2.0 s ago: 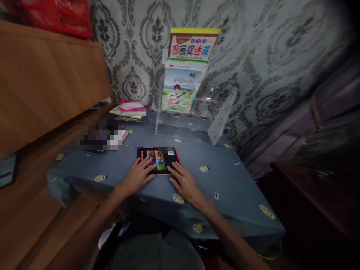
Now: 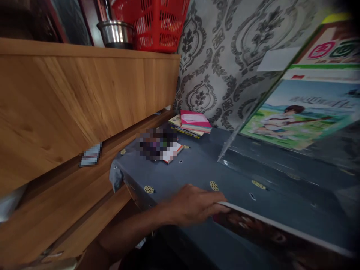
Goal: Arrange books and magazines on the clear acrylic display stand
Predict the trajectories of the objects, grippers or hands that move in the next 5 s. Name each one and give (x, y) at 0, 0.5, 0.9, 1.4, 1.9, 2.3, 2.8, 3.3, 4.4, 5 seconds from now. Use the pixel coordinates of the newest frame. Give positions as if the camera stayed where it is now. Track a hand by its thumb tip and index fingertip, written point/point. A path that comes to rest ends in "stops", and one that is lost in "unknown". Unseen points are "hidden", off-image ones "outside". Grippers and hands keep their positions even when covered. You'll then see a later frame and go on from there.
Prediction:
red folk culture magazine with mask cover: (276, 241) (224, 209) (223, 209) (224, 211) (224, 212) (220, 213) (219, 214) (217, 214) (214, 214) (219, 214)
left hand: (226, 209)/(223, 211) (208, 186)/(206, 189) (215, 179)/(211, 180) (230, 205)/(244, 199) (241, 242)/(242, 216) (211, 198)/(218, 194) (211, 182)/(214, 180) (202, 170)/(202, 168) (197, 174)/(198, 170) (209, 180)/(209, 177)

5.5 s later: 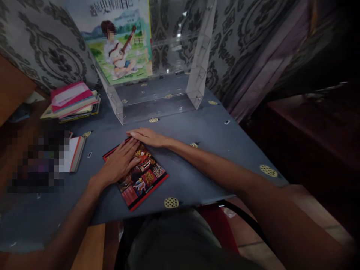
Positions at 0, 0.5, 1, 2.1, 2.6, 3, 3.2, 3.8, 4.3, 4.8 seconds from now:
left hand: (140, 159)/(141, 142) (151, 176)/(156, 156) (162, 197)/(172, 175) (151, 180)/(168, 176) (152, 179)/(168, 174) (121, 180)/(112, 163) (121, 183)/(109, 166) (118, 170)/(115, 165) (119, 172)/(115, 165) (115, 173)/(113, 162)
right hand: (129, 134)/(124, 135) (128, 134)/(124, 138) (128, 135)/(125, 138) (133, 246)/(123, 215) (164, 208)/(154, 184) (164, 208)/(156, 185) (164, 204)/(155, 184) (154, 187)/(149, 179) (139, 176)/(132, 159) (146, 158)/(140, 146)

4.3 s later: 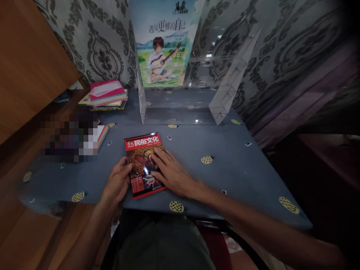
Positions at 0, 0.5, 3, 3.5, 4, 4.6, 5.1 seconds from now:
red folk culture magazine with mask cover: (147, 164) (149, 161) (151, 130) (161, 45) (169, 3) (169, 11) (164, 3)
left hand: (136, 162)/(133, 156) (134, 162)/(132, 153) (126, 121)/(134, 123) (129, 24)/(136, 57) unknown
right hand: (151, 172)/(148, 154) (162, 157)/(158, 145) (171, 132)/(165, 124) (189, 48)/(185, 45) outside (204, 6)/(195, 13) (200, 3)/(192, 7)

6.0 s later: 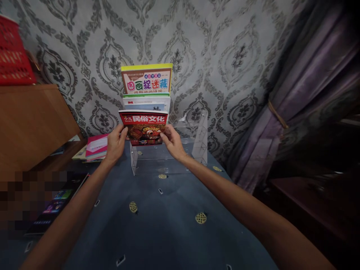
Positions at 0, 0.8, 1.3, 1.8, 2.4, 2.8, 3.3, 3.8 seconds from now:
red folk culture magazine with mask cover: (145, 129) (144, 132) (145, 137) (147, 139) stops
left hand: (128, 128)/(126, 136) (128, 131)/(126, 138) (130, 135)/(129, 140) (131, 136)/(129, 137) (132, 139)/(130, 139) (132, 140)/(130, 139) (132, 142)/(130, 140) (128, 150)/(127, 148)
right hand: (160, 134)/(158, 130) (157, 135)/(157, 132) (159, 139)/(158, 138) (161, 142)/(162, 139) (163, 144)/(162, 143) (163, 147)/(158, 145) (162, 149)/(155, 144) (162, 151)/(155, 145)

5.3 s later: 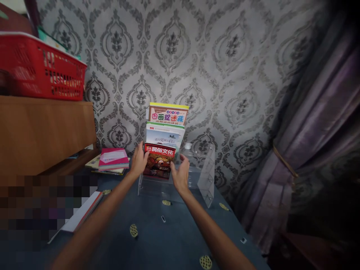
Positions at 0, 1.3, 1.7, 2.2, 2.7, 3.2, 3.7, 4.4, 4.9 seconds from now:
right hand: (173, 163)/(178, 155) (171, 159)/(177, 149) (172, 159)/(177, 149) (171, 159)/(177, 150) (172, 159)/(177, 150) (171, 159)/(176, 151) (170, 161)/(174, 152) (170, 161)/(174, 153) (171, 147)/(173, 141)

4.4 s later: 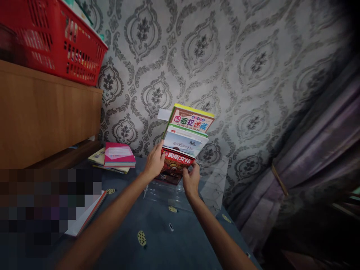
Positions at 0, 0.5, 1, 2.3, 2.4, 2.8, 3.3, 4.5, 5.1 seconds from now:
black magazine with picture grid: (62, 201) (62, 201) (62, 201) (56, 202) (57, 204) (56, 215) (68, 235) (144, 265) outside
left hand: (163, 153)/(164, 140) (163, 151)/(164, 137) (163, 151)/(164, 137) (76, 204)/(68, 190) (76, 205)/(69, 192) (75, 212)/(71, 208) (74, 241)/(83, 223) outside/(145, 266) outside
right hand: (185, 168)/(189, 160) (192, 154)/(192, 147) (191, 155)/(192, 149) (198, 193)/(202, 180) (185, 206)/(186, 192) (149, 247)/(141, 239) (152, 253)/(142, 247) (166, 250)/(156, 246) outside

